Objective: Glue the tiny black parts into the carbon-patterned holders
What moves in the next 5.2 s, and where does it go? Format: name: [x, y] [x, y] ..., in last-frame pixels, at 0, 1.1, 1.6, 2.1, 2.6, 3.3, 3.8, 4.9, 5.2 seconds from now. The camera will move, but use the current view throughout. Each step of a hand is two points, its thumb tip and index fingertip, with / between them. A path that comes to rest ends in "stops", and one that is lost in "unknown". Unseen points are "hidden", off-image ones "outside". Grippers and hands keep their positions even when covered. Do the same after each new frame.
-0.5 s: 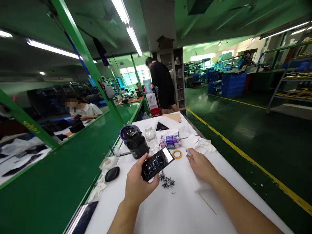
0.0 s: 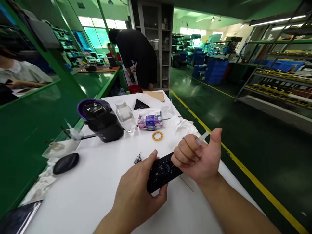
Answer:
black carbon-patterned holder: [165, 172] [167, 169] [167, 170] [167, 169] [168, 170] [165, 215] [157, 217] [132, 220] [132, 220]
clear glue syringe: [201, 139] [196, 142] [196, 141] [195, 140] [195, 141] [176, 144] [178, 139] stops
left hand: [159, 181]/[157, 152] [159, 178]/[152, 148] [159, 178]/[153, 148] [159, 178]/[154, 148] [159, 178]/[156, 150] [158, 232]/[175, 188] [128, 175]/[131, 172] [139, 173]/[143, 177] [142, 175]/[146, 179]
right hand: [220, 126]/[202, 156] [209, 126]/[198, 153] [206, 127]/[198, 153] [203, 127]/[197, 153] [201, 127]/[196, 153] [170, 136]/[170, 142] [159, 203]/[152, 180] [149, 175]/[146, 179] [153, 176]/[151, 181]

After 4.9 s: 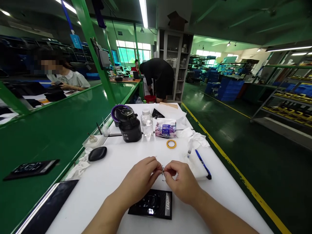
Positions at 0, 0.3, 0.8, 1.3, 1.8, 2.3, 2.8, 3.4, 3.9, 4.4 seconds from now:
black carbon-patterned holder: [151, 203] [151, 203] [151, 203] [151, 203] [151, 203] [151, 206] [128, 221] [125, 220] [123, 220] [124, 218]
tiny black part: [162, 171] [164, 171] [165, 171] [166, 167] [167, 171] [124, 196] hidden hidden hidden hidden
left hand: [158, 169]/[161, 175] [160, 172]/[163, 177] [163, 168]/[163, 176] [163, 166]/[164, 169] [164, 171]/[167, 173] [117, 201]/[122, 198] [119, 223]/[127, 219] [119, 218]/[123, 215] [118, 214]/[118, 199] [120, 212]/[116, 193]
right hand: [166, 174]/[163, 176] [168, 175]/[167, 179] [165, 170]/[165, 176] [168, 168]/[168, 172] [168, 171]/[169, 176] [172, 221]/[158, 197] outside/[132, 212] outside/[126, 217] [140, 233]/[126, 217] outside/[126, 217]

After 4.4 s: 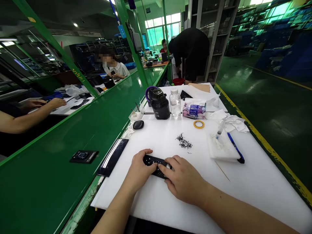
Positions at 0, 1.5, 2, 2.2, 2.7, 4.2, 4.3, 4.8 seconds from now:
black carbon-patterned holder: [157, 166] [154, 167] [155, 167] [155, 167] [153, 170] outside outside hidden
black carbon-patterned holder: [84, 157] [84, 157] [84, 157] [84, 157] [84, 157] [52, 192] [45, 194] [186, 148]
clear glue syringe: [220, 129] [220, 129] [220, 129] [220, 129] [220, 129] [219, 131] [214, 132] [224, 132]
left hand: [154, 163]/[151, 152] [150, 162]/[147, 152] [150, 162]/[147, 152] [150, 162]/[147, 151] [149, 171]/[150, 151] [52, 196]/[44, 181] [50, 195]/[37, 184] [181, 160]/[175, 132]
right hand: [167, 181]/[158, 167] [162, 180]/[157, 166] [161, 178]/[156, 164] [162, 178]/[156, 164] [167, 182]/[156, 169] [214, 132]/[214, 127] [212, 132]/[213, 129] [221, 127]/[220, 124]

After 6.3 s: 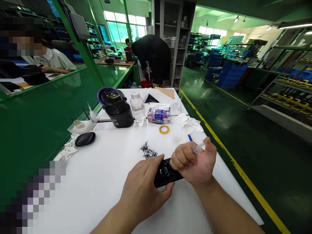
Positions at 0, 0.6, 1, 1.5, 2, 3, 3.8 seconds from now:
black carbon-patterned holder: [169, 172] [166, 171] [157, 189] [149, 187] [131, 185] [141, 183] [141, 183]
clear glue syringe: [197, 148] [178, 151] [180, 137] stops
tiny black part: hidden hidden hidden hidden [134, 150] [147, 164] [148, 160]
left hand: [165, 180]/[165, 159] [159, 178]/[163, 160] [152, 197]/[161, 174] [136, 149]/[138, 152] [129, 149]/[132, 152] [141, 162]/[145, 164] [143, 160]/[145, 166]
right hand: [209, 134]/[197, 162] [178, 146]/[174, 160] [179, 128]/[179, 129] [159, 199]/[148, 161] [141, 186]/[139, 165] [149, 164]/[149, 170] [150, 162]/[150, 167]

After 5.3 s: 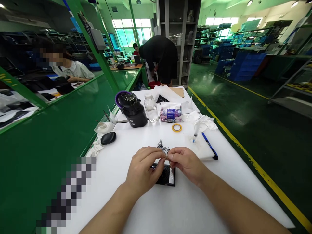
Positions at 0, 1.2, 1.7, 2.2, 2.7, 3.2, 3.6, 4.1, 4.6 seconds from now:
black carbon-patterned holder: [161, 175] [139, 188] [136, 189] [138, 189] [137, 191] stops
left hand: [161, 157]/[165, 157] [133, 189]/[137, 188] [132, 185]/[129, 177] [133, 186]/[130, 173] [131, 190]/[129, 175] [132, 188]/[128, 173] [133, 184]/[129, 172] [134, 184]/[129, 174] [131, 187]/[127, 173]
right hand: [167, 155]/[168, 160] [149, 204]/[139, 189] [149, 205]/[138, 188] [149, 206]/[138, 190] [150, 203]/[138, 193] [149, 206]/[139, 194] [148, 207]/[140, 189] [149, 207]/[138, 190] [149, 206]/[137, 191]

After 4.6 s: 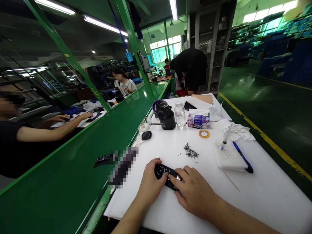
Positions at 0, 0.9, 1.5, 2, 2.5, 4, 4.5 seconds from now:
black carbon-patterned holder: [168, 176] [172, 173] [168, 175] [98, 184] [27, 209] outside outside
left hand: [163, 172]/[161, 162] [166, 170]/[163, 157] [160, 181]/[168, 160] [101, 190]/[98, 170] [51, 204]/[35, 196] [114, 166]/[118, 161] [118, 171]/[121, 168]
right hand: [177, 191]/[168, 176] [179, 190]/[170, 176] [179, 191]/[170, 178] [181, 192]/[174, 187] [181, 192]/[174, 187] [185, 177]/[186, 185] [184, 178]/[187, 186]

